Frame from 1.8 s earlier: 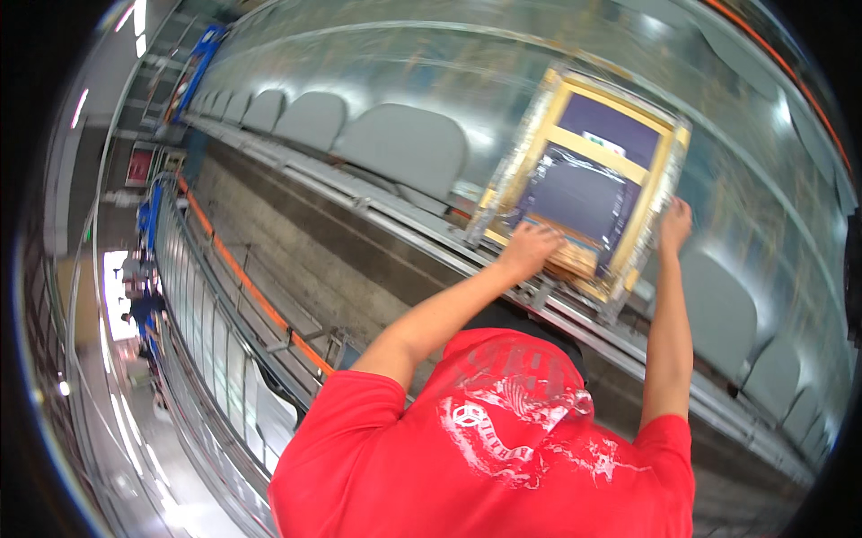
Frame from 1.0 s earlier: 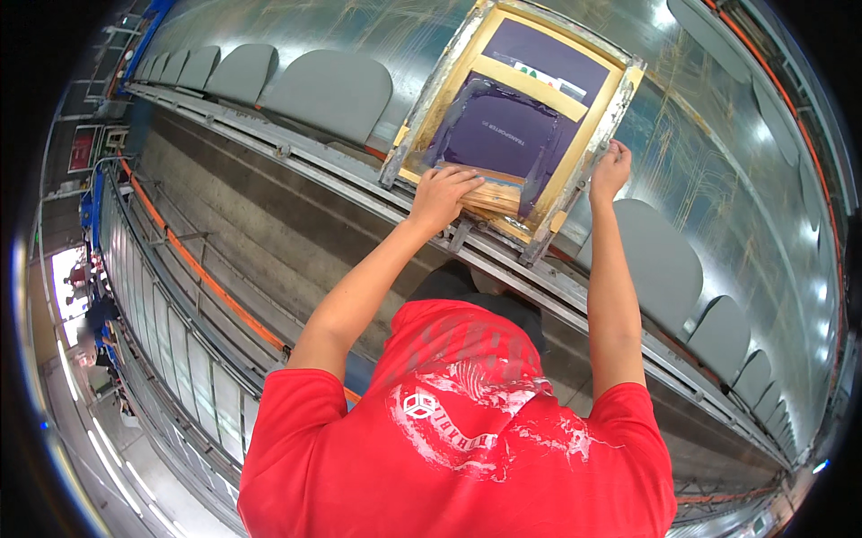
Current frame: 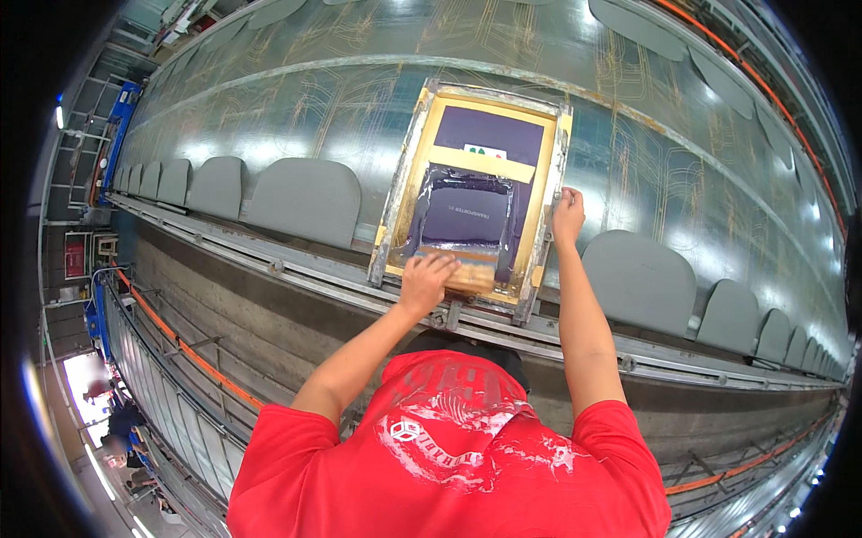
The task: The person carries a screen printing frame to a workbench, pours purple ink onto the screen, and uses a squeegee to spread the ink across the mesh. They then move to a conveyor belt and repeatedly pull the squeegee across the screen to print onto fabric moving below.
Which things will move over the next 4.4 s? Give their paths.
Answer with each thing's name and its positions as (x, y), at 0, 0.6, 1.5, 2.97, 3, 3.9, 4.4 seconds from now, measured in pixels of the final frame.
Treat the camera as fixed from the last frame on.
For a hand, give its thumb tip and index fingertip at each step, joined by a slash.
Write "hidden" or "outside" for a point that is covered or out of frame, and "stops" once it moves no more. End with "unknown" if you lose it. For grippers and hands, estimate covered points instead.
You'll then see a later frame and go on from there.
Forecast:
screen printing frame with purple mesh: (473, 192) (477, 194) (453, 183) (331, 167) (330, 167) (331, 171) (313, 164)
wooden squeegee: (457, 270) (464, 240) (438, 261) (304, 238) (303, 237) (320, 184) (288, 223)
left hand: (440, 276)/(457, 259) (450, 242)/(467, 227) (415, 268)/(432, 248) (293, 241)/(305, 228) (294, 237)/(305, 224) (306, 193)/(320, 180) (277, 230)/(285, 214)
right hand: (567, 190)/(566, 188) (568, 192)/(568, 191) (548, 167)/(547, 167) (400, 153)/(405, 155) (399, 154)/(404, 156) (399, 155)/(404, 157) (369, 136)/(377, 136)

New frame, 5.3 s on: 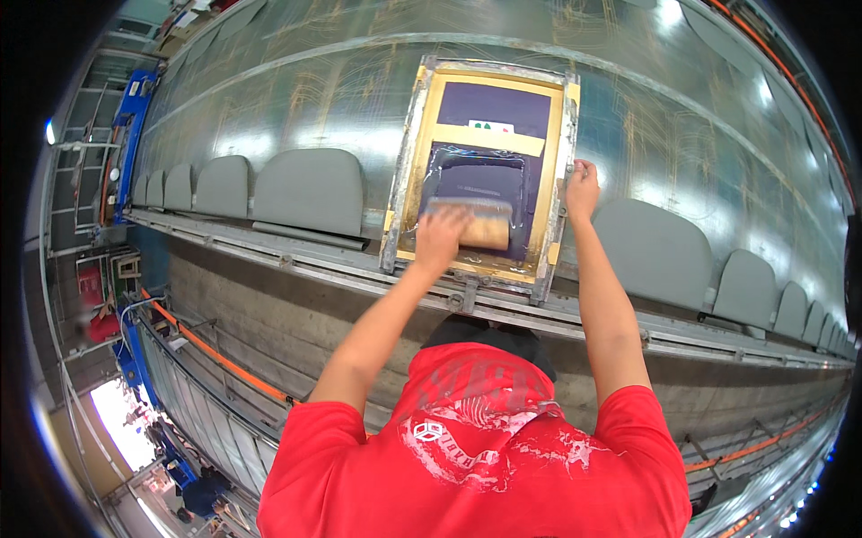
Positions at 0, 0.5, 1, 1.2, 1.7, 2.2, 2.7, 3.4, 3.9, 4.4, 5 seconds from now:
wooden squeegee: (470, 226) (464, 234) (478, 169) (469, 224) (473, 224) (474, 246) (462, 258) (464, 227) (464, 154) (446, 232) (472, 222)
left hand: (454, 228)/(470, 215) (447, 240)/(465, 225) (462, 174)/(479, 166) (453, 222)/(472, 209) (457, 227)/(475, 212) (456, 255)/(472, 234) (444, 267)/(465, 250) (446, 231)/(465, 213) (444, 165)/(458, 152) (434, 236)/(443, 217) (457, 220)/(475, 208)
right hand: (579, 163)/(578, 163) (577, 162)/(576, 161) (575, 163)/(574, 162) (577, 163)/(575, 161) (575, 161)/(572, 161) (577, 159)/(574, 156) (572, 168)/(571, 164) (568, 165)/(568, 163) (559, 159)/(558, 159) (551, 159)/(550, 157) (574, 167)/(572, 166)

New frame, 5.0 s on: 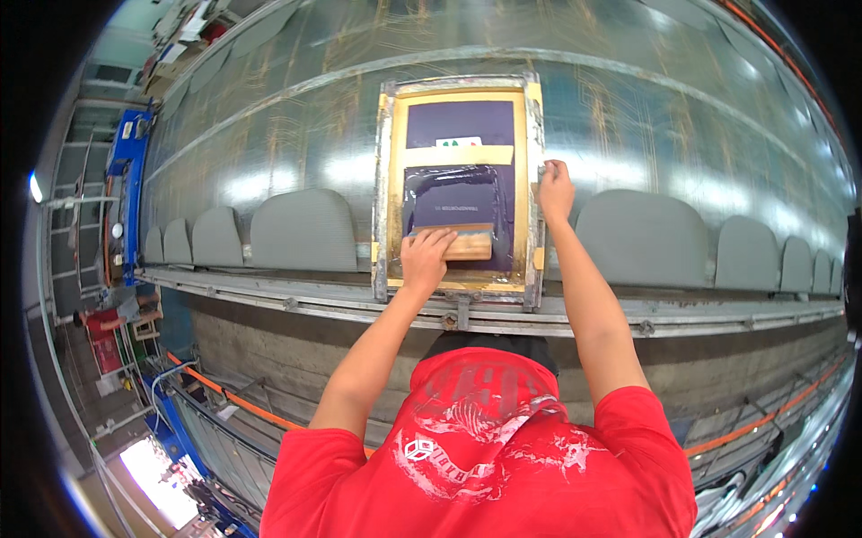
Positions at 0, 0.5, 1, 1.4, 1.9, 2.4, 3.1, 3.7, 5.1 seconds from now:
screen printing frame with purple mesh: (458, 186) (461, 187) (456, 182) (439, 171) (454, 181) (454, 182) (446, 191) (459, 182) (331, 186)
wooden squeegee: (453, 243) (463, 254) (460, 261) (429, 246) (449, 190) (449, 261) (441, 234) (442, 251) (319, 203)
left hand: (437, 245)/(453, 228) (449, 266)/(462, 246) (447, 274)/(453, 257) (432, 263)/(437, 251) (440, 201)/(447, 199) (439, 260)/(447, 252) (430, 231)/(440, 219) (423, 257)/(434, 243) (311, 211)/(320, 196)
right hand: (550, 164)/(549, 163) (555, 161)/(554, 159) (551, 153)/(551, 149) (540, 161)/(540, 157) (540, 163)/(543, 161) (540, 161)/(542, 158) (535, 167)/(536, 167) (541, 158)/(539, 157) (395, 160)/(401, 159)

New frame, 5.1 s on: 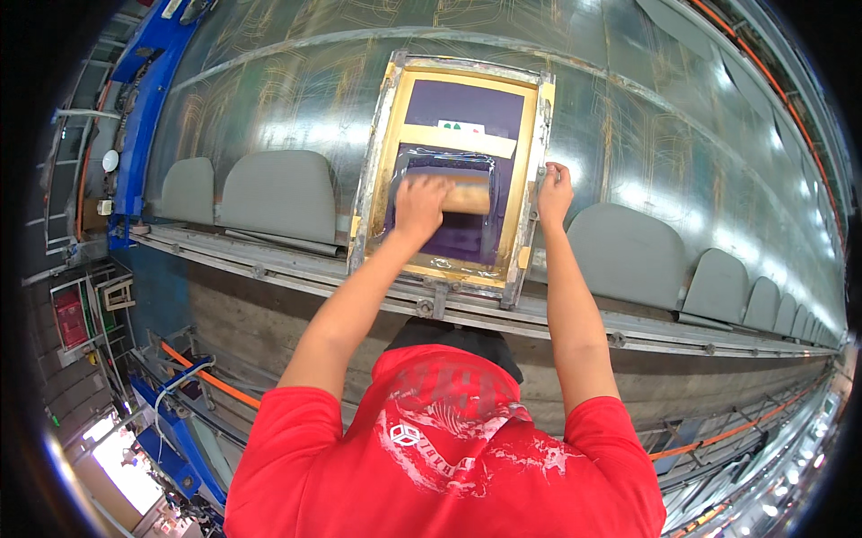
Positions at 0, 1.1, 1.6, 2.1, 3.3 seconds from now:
wooden squeegee: (448, 194) (449, 170) (449, 252) (438, 247) (424, 252)
left hand: (433, 201)/(452, 185) (432, 183)/(452, 168) (430, 259)/(449, 238) (421, 257)/(435, 240) (405, 256)/(427, 241)
right hand: (552, 166)/(552, 165) (550, 166)/(548, 166) (564, 153)/(562, 152) (552, 160)/(548, 158) (546, 165)/(544, 163)

